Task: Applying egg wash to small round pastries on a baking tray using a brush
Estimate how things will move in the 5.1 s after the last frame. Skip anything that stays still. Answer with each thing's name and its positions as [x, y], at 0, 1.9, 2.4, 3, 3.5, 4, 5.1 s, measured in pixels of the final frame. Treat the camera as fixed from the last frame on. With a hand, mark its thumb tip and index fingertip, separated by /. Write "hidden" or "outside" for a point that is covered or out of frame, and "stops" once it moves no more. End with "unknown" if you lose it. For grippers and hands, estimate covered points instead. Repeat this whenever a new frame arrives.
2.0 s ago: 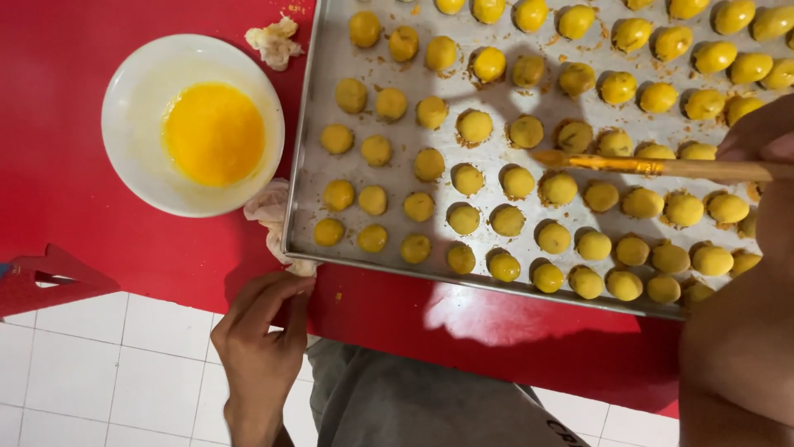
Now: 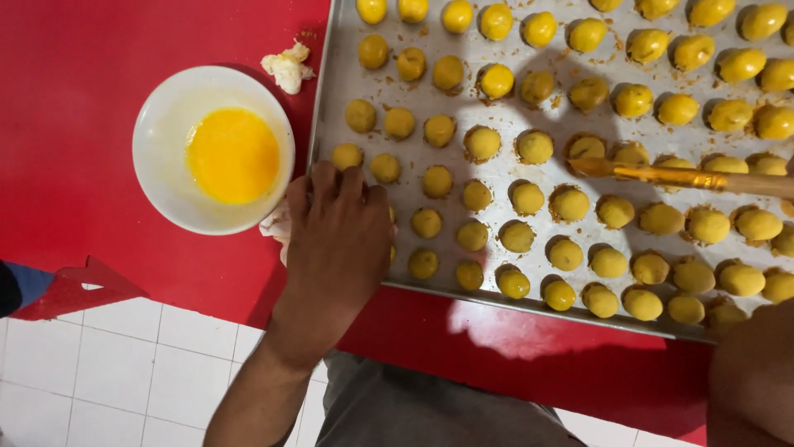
wooden-handled brush: hidden hidden hidden [642, 164] [374, 159] [285, 149] [278, 136]
small round yellow pastry: hidden [385, 233] [384, 228] [373, 224] [369, 248] [344, 257] [347, 261]
left hand: [388, 226]/[370, 217] [401, 258]/[384, 213] [389, 253]/[373, 207] [378, 249]/[358, 204] [358, 274]/[349, 233] [325, 286]/[328, 238] [322, 288]/[340, 241]

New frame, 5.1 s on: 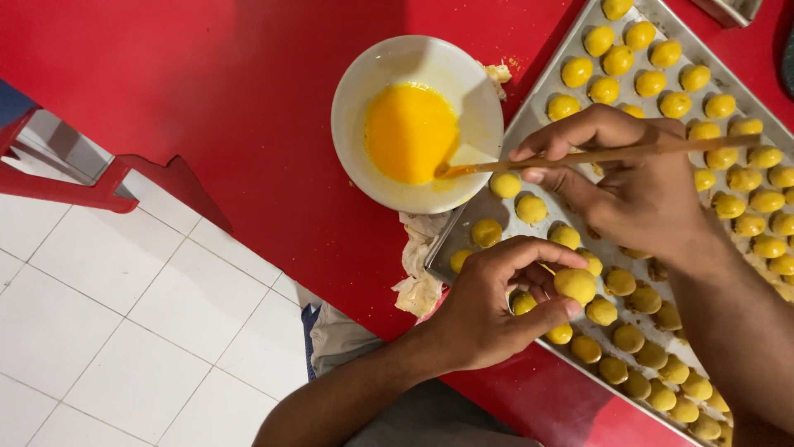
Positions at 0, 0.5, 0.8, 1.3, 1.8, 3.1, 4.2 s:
wooden-handled brush: [600, 155] [596, 113] [595, 127] [717, 192] [756, 326] [785, 364] [791, 375]
small round yellow pastry: [574, 286] [567, 272] [559, 267] [533, 248] [534, 249] [542, 256] [539, 263]
left hand: [576, 306]/[585, 267] [571, 293]/[577, 256] [562, 286]/[558, 248] [535, 260]/[527, 229] [527, 262]/[518, 230] [533, 271]/[521, 240] [536, 274]/[519, 238]
right hand: [525, 173]/[543, 159] [568, 117]/[586, 111] [581, 113]/[602, 122] [739, 168]/[745, 204] [746, 314]/[775, 318] [730, 355]/[752, 358] [724, 365]/[747, 365]

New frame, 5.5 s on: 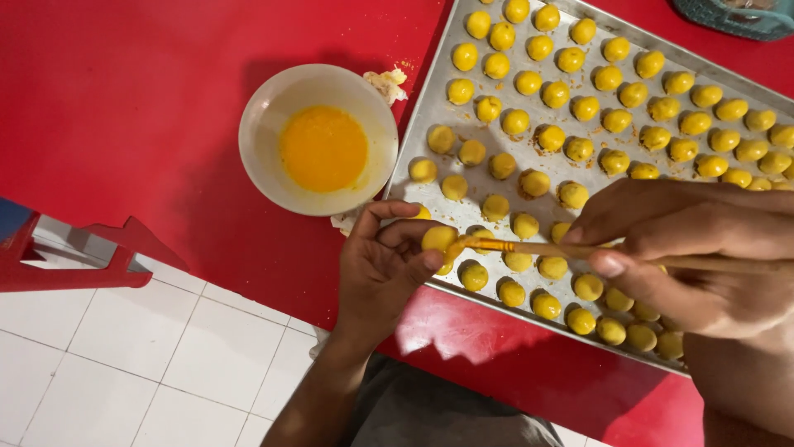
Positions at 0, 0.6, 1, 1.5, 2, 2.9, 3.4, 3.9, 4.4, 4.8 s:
wooden-handled brush: [633, 257] [484, 126] [444, 124] [451, 106] [479, 85] [613, 178] [616, 238] [626, 218] [629, 249] [632, 245]
small round yellow pastry: [439, 242] [450, 250] [448, 247] [444, 244] [426, 229] [429, 238] [427, 233] [436, 245] stops
left hand: [439, 255]/[413, 217] [454, 263]/[442, 242] [449, 268]/[442, 235] [448, 264]/[442, 229] [429, 249]/[418, 217] [419, 252]/[419, 215] [419, 246]/[416, 213] [434, 256]/[430, 219] [437, 258]/[412, 229] [443, 266]/[414, 231]
right hand: [599, 260]/[614, 259] [425, 157]/[438, 138] [398, 154]/[402, 140] [405, 136]/[413, 124] [479, 75]/[487, 86] [589, 183]/[620, 170] [568, 257]/[590, 238] [606, 230]/[641, 208] [592, 269]/[613, 255] [612, 261]/[643, 244]

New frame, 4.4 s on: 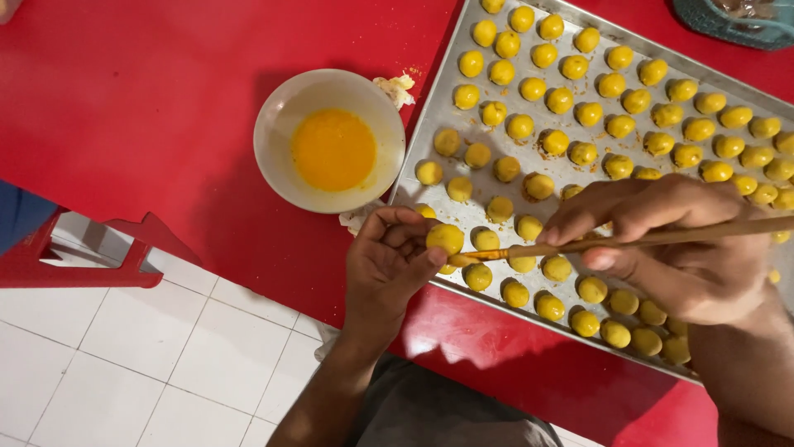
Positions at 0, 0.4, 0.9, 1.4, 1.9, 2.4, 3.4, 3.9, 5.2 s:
wooden-handled brush: [627, 241] [630, 238] [635, 247] [647, 259] [657, 257] [658, 270] [639, 279] stops
small round yellow pastry: [444, 240] [444, 243] [453, 245] [456, 240] [458, 241] [469, 251] [448, 251] [457, 254] [467, 266]
left hand: [442, 253]/[418, 225] [448, 261]/[420, 227] [458, 267]/[427, 229] [459, 262]/[435, 224] [470, 271]/[449, 224] [481, 269]/[465, 233] [460, 269]/[442, 233] [463, 269]/[449, 236] [472, 281]/[466, 245]
right hand: [592, 262]/[611, 246] [611, 254]/[640, 235] [617, 266]/[641, 244] [623, 272]/[649, 258] [630, 274]/[659, 255] [635, 279]/[653, 269] [647, 297]/[619, 296] [626, 291]/[604, 294] [639, 296]/[610, 296]

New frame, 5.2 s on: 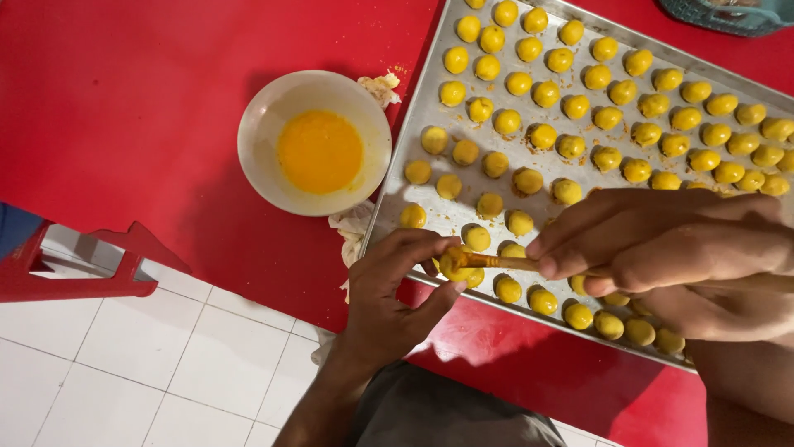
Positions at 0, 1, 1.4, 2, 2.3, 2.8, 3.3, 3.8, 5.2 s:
wooden-handled brush: [627, 273] [617, 270] [616, 273] [618, 221] [547, 101] [418, 103] [420, 87] [448, 69] [568, 152]
small round yellow pastry: [455, 263] [447, 250] [444, 252] [430, 244] [428, 249] [420, 248] [426, 247] [418, 241] [408, 236]
left hand: [461, 278]/[453, 242] [460, 269]/[438, 235] [458, 271]/[437, 235] [440, 264]/[425, 223] [435, 269]/[424, 227] [425, 270]/[420, 227] [432, 269]/[427, 227] [427, 261]/[415, 223] [423, 251]/[398, 221]
right hand: [622, 288]/[593, 288] [621, 278]/[599, 281] [622, 286]/[602, 295] [625, 224]/[592, 217] [481, 129]/[502, 122] [379, 141]/[378, 128] [382, 126]/[383, 114] [436, 66]/[442, 72] [510, 188]/[531, 164]

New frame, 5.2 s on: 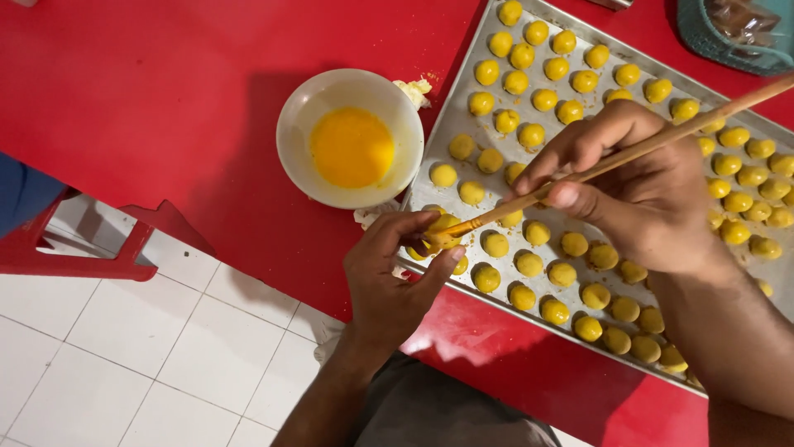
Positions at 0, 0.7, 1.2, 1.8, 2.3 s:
wooden-handled brush: [614, 160] [632, 171] [618, 182] [634, 180] [637, 193]
small round yellow pastry: [443, 232] [450, 243] [446, 257] [447, 260] [461, 259]
left hand: [456, 247]/[434, 217] [454, 262]/[444, 223] [444, 266]/[448, 234] [447, 274]/[445, 240] [464, 275]/[463, 241]
right hand: [553, 191]/[577, 169] [594, 184]/[618, 167] [577, 207]/[600, 181] [597, 202]/[618, 180] [602, 213]/[627, 189]

